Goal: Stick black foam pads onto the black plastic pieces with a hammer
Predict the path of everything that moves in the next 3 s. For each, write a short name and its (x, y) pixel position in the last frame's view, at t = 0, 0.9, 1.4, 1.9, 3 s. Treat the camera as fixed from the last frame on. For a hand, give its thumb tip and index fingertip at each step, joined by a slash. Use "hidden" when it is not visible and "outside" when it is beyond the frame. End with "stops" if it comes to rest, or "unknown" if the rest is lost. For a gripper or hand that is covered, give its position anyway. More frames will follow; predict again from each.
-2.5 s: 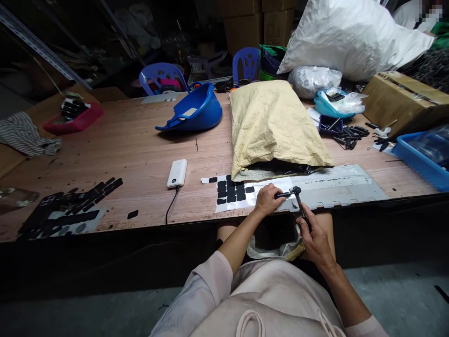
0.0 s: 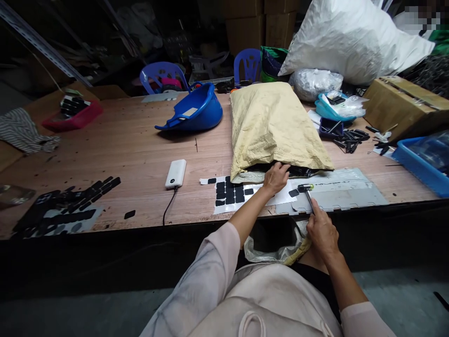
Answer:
small hammer: (309, 199) (310, 199) (313, 205) (305, 208) (288, 210)
left hand: (287, 173)/(289, 168) (280, 195)/(277, 193) (279, 198)/(279, 194) (280, 200)/(279, 196) (277, 201)/(279, 192)
right hand: (312, 215)/(311, 199) (311, 214)/(311, 199) (310, 220)/(313, 204) (303, 225)/(305, 209) (289, 225)/(287, 207)

